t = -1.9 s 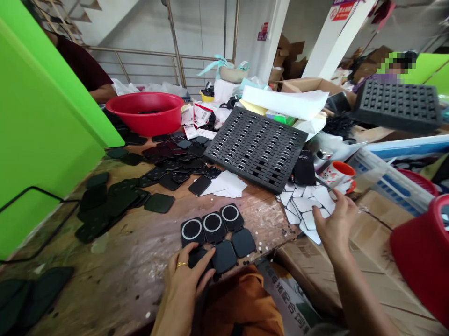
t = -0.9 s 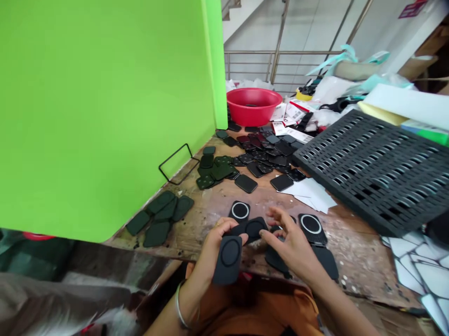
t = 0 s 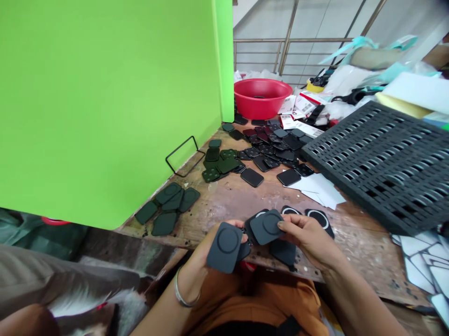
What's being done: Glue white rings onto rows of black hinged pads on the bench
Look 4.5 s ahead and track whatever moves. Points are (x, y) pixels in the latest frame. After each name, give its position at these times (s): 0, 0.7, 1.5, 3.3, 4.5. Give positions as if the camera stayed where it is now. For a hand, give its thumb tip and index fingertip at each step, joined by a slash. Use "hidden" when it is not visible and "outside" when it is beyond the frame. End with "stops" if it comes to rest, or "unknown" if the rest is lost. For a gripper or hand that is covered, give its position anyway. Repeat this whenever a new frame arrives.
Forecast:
black hinged pad with white ring: (249, 239) (257, 246) (256, 247) (168, 203) (167, 196)
black cover sticker with embossed circle: (267, 227) (271, 232) (270, 233) (175, 194) (175, 190)
black cover sticker with embossed circle: (225, 247) (234, 251) (235, 252) (157, 220) (301, 240)
left hand: (254, 236)/(253, 230) (262, 241)/(265, 233) (256, 237)/(257, 232) (170, 204)/(167, 199) (285, 233)/(284, 225)
right hand: (278, 223)/(289, 233) (283, 228)/(292, 238) (280, 229)/(286, 239) (282, 221)/(285, 234) (330, 253)/(332, 257)

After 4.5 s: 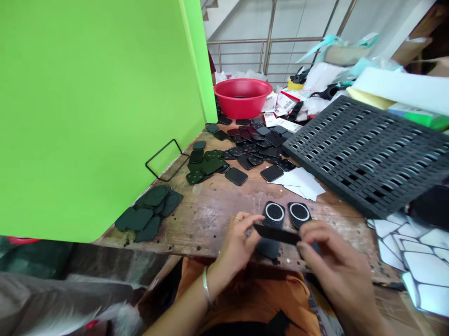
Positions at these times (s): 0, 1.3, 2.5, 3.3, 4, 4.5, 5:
black hinged pad with white ring: (272, 230) (236, 248) (238, 249) (238, 248) (228, 249) (137, 205) (142, 205)
black cover sticker with embossed circle: (277, 234) (253, 236) (254, 237) (254, 237) (244, 236) (148, 197) (151, 196)
left hand: (264, 229)/(264, 221) (234, 245)/(240, 235) (236, 241)/(239, 236) (236, 243)/(240, 235) (216, 241)/(224, 233) (135, 207)/(131, 203) (235, 224)/(238, 220)
right hand: (301, 244)/(302, 248) (259, 228)/(265, 235) (260, 228)/(265, 235) (262, 229)/(268, 236) (245, 215)/(246, 231) (268, 227)/(271, 235) (299, 230)/(305, 221)

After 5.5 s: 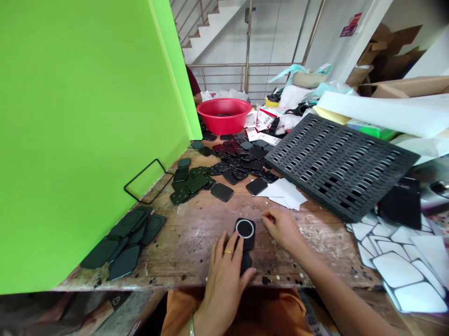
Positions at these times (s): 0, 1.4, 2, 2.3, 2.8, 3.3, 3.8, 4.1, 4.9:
black hinged pad with white ring: (244, 245) (228, 261) (228, 261) (228, 261) (228, 261) (228, 261) (234, 247) (234, 241) (227, 265)
black cover sticker with embossed circle: hidden (210, 246) (205, 256) (207, 257) (220, 246) (232, 236) (256, 230) (259, 232) (239, 247)
black cover sticker with embossed circle: hidden (203, 219) (208, 230) (210, 229) (184, 223) (191, 237) stops
white sticker backing sheet: hidden (208, 233) (207, 243) (210, 243) (185, 237) (186, 251) stops
left hand: (247, 266)/(244, 238) (216, 250)/(217, 238) (197, 237)/(208, 236) (200, 237)/(212, 234) (180, 231)/(187, 234) (237, 247)/(238, 235) (240, 257)/(228, 222) (235, 257)/(225, 225) (227, 262)/(232, 251)
right hand: (265, 217)/(262, 219) (227, 237)/(222, 218) (225, 248)/(212, 238) (232, 258)/(213, 248) (258, 267)/(244, 265) (254, 244)/(245, 232) (267, 230)/(271, 236) (269, 230)/(272, 236) (250, 242)/(253, 245)

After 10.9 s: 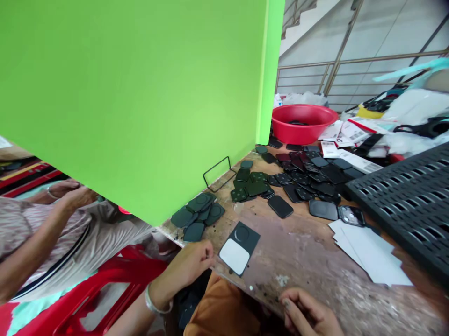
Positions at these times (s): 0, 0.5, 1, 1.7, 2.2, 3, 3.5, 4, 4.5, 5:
black cover sticker with embossed circle: (245, 236) (245, 236) (245, 236) (245, 236) (245, 236) (243, 239) (276, 252) (287, 262) (290, 279) (281, 263)
white sticker backing sheet: (239, 248) (239, 248) (239, 248) (239, 248) (239, 248) (239, 252) (266, 266) (276, 284) (270, 286) (255, 254)
bunch of black hinged pads: (198, 216) (198, 216) (192, 232) (182, 262) hidden hidden hidden hidden hidden hidden
left hand: (213, 263)/(211, 262) (201, 300)/(189, 306) unknown

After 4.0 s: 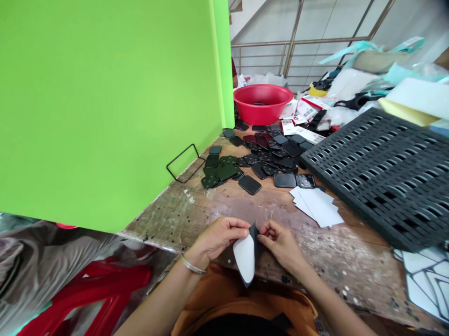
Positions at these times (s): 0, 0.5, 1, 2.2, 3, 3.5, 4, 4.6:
black cover sticker with embossed circle: (254, 233) (256, 246) (247, 236) (277, 215) (263, 227) (247, 228) (243, 224) (239, 225)
white sticker backing sheet: (246, 254) (241, 257) (226, 234) (251, 235) stops
left hand: (254, 236)/(252, 232) (250, 236)/(248, 235) (230, 220)/(230, 221) (223, 181)/(221, 171) (244, 243)/(246, 219) (243, 251)/(243, 213) (244, 252)/(242, 214) (242, 238)/(238, 213)
right hand: (257, 235)/(262, 236) (262, 233)/(250, 226) (273, 242)/(260, 240) (284, 221)/(288, 216) (264, 226)/(272, 212) (252, 228)/(245, 202) (249, 228)/(240, 202) (250, 230)/(241, 202)

